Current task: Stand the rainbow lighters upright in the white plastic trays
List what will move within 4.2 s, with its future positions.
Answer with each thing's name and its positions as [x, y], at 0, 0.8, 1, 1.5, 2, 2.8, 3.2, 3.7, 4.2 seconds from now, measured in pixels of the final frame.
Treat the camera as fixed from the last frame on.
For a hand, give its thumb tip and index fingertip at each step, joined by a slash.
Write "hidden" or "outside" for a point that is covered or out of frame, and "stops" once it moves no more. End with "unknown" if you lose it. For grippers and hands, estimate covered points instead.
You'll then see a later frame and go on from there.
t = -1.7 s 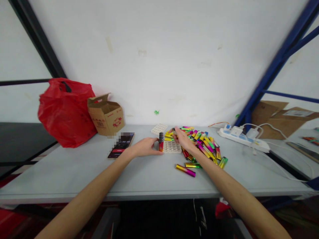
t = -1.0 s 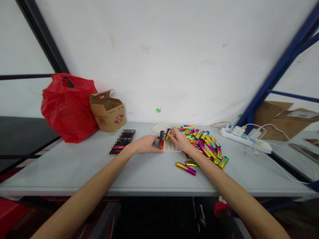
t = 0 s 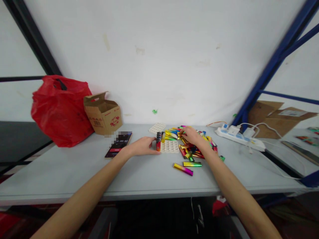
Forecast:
magenta-gold lighter: hidden [183, 127] [183, 126] [178, 129] [177, 132] [174, 131] [165, 137] [163, 138] [163, 138]
right hand: [183, 135]/[180, 134] [182, 128]/[181, 130] [180, 125]/[179, 126] [172, 125]/[172, 131] [171, 129]/[175, 136] [169, 130]/[169, 133] [165, 135]/[169, 139] [163, 143]/[167, 143] [184, 127]/[183, 124]

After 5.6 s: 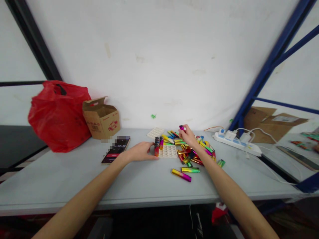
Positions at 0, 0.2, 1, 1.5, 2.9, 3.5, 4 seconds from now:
magenta-gold lighter: [182, 129] [178, 134] [174, 137] [171, 138] [162, 145] stops
right hand: [179, 130]/[180, 130] [176, 127]/[177, 136] [171, 130]/[174, 141] [170, 131]/[166, 137] [160, 146]/[162, 145] [177, 135]/[174, 130] [178, 139]/[177, 137]

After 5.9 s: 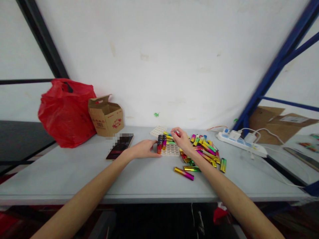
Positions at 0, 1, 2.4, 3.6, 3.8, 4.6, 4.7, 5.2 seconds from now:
green-gold lighter: hidden hidden [180, 136] [173, 137] [173, 138] [166, 147] stops

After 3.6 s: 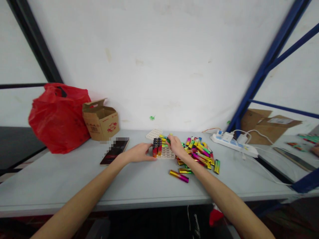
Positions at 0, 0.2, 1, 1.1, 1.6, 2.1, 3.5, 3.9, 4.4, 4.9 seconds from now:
green-gold lighter: [168, 141] [169, 142] [161, 151] stops
right hand: [167, 134]/[169, 145] [167, 133]/[169, 145] [159, 149]/[164, 147] [160, 150]/[164, 147] [158, 155]/[165, 152] [171, 138]/[171, 135] [182, 137]/[178, 131] [178, 131]/[178, 128] [175, 129]/[174, 130] [170, 133]/[175, 141]

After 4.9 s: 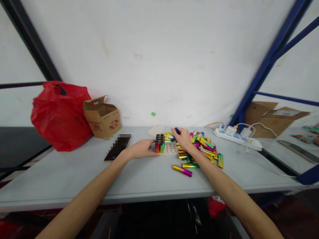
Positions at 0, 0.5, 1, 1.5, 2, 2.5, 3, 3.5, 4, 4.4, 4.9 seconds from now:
blue-gold lighter: [177, 131] [176, 133] [172, 133] [166, 140] stops
silver-gold lighter: hidden hidden hidden hidden hidden hidden [171, 138] [173, 137] [178, 131] [177, 131] [175, 133]
left hand: [160, 156]/[156, 148] [158, 157]/[155, 148] [157, 157]/[155, 148] [157, 157]/[156, 147] [157, 157]/[155, 148] [155, 158]/[152, 148] [153, 158]/[151, 148] [154, 158]/[151, 148] [157, 156]/[153, 147] stops
right hand: [172, 129]/[178, 137] [170, 131]/[175, 138] [168, 133]/[172, 139] [165, 141]/[168, 143] [165, 146]/[167, 145] [173, 139]/[172, 138] [170, 138]/[170, 136] [173, 137]/[171, 135] [178, 123]/[177, 124] [172, 128]/[176, 134] [169, 131]/[174, 138]

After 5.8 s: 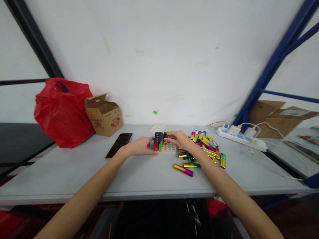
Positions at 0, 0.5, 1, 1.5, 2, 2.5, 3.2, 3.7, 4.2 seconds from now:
green-gold lighter: [160, 146] [160, 146] [154, 149] [155, 148] [159, 145] stops
green-gold lighter: [170, 141] [170, 141] [169, 140] [174, 133] [180, 129] [176, 131] [164, 143] stops
left hand: [157, 154]/[155, 145] [157, 154]/[155, 145] [151, 156]/[149, 147] [154, 155]/[152, 146] [158, 153]/[153, 146] stops
right hand: [163, 140]/[167, 142] [171, 136]/[171, 137] [170, 143]/[169, 140] [173, 128]/[173, 129] [174, 126]/[177, 134] [170, 129]/[173, 135] [164, 139]/[170, 142] [170, 133]/[171, 137] [175, 137]/[170, 136]

